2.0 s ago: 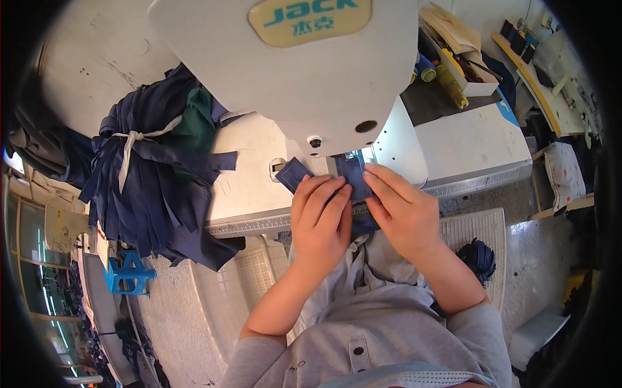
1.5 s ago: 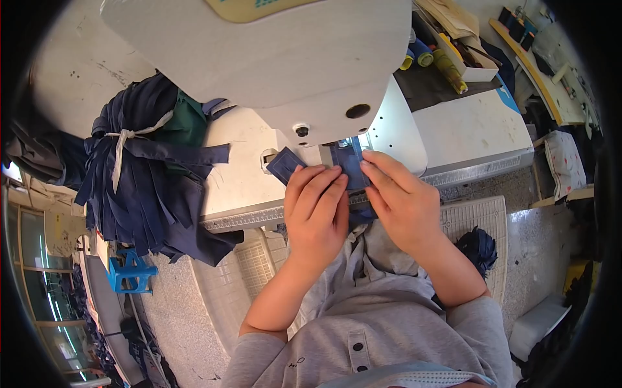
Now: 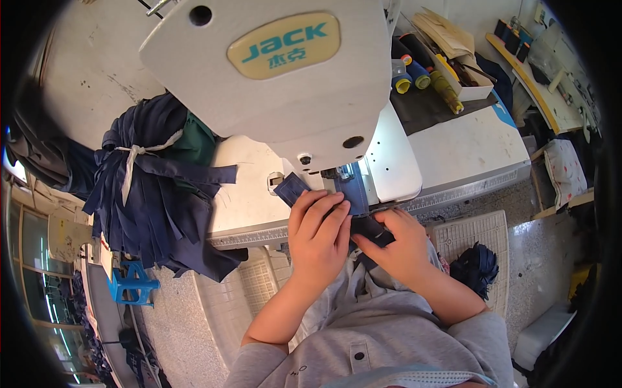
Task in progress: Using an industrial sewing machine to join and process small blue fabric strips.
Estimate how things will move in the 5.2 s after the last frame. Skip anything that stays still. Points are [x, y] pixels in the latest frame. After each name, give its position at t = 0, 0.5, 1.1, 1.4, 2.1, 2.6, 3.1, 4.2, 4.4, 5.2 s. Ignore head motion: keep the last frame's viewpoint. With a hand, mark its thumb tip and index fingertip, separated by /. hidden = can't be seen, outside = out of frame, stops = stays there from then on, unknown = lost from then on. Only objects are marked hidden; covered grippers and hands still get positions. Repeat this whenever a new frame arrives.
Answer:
bunch of blue fabric strips: [292, 189] [291, 194] [291, 194] [293, 190] [290, 187] [308, 184] [284, 191] stops
blue fabric strip: [373, 231] [393, 230] [404, 196] [403, 185] [392, 179] [365, 183] [347, 191] [348, 191] [349, 192] [351, 196]
left hand: [345, 215]/[347, 204] [346, 220]/[348, 211] [346, 217]/[346, 208] [346, 214]/[351, 199] [341, 209]/[349, 193] [329, 214]/[330, 212] [334, 215]/[340, 204] [337, 211]/[339, 205] unknown
right hand: [356, 239]/[372, 222] [381, 237]/[386, 222] [401, 214]/[398, 197] [401, 209]/[396, 193] [395, 210]/[394, 192] [377, 211]/[372, 197] [364, 213]/[358, 192] [369, 209]/[361, 190] unknown

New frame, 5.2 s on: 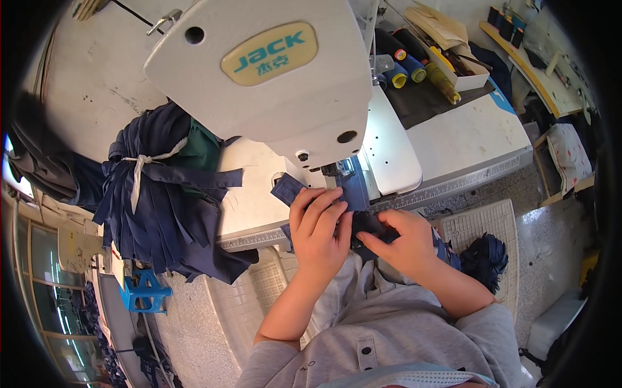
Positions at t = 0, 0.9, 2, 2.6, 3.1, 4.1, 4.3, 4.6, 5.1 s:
bunch of blue fabric strips: [289, 189] [290, 189] [287, 188] [308, 192] [290, 189] stops
blue fabric strip: [372, 226] [397, 178] [387, 172] [362, 190] [348, 185] stops
left hand: [344, 211]/[343, 206] [348, 214]/[349, 200] [346, 206]/[353, 190] [336, 217]/[338, 219] [343, 209]/[343, 200] stops
right hand: [361, 237]/[376, 222] [399, 207]/[395, 194] [393, 207]/[392, 184] [375, 219]/[371, 203] [365, 210]/[359, 190] stops

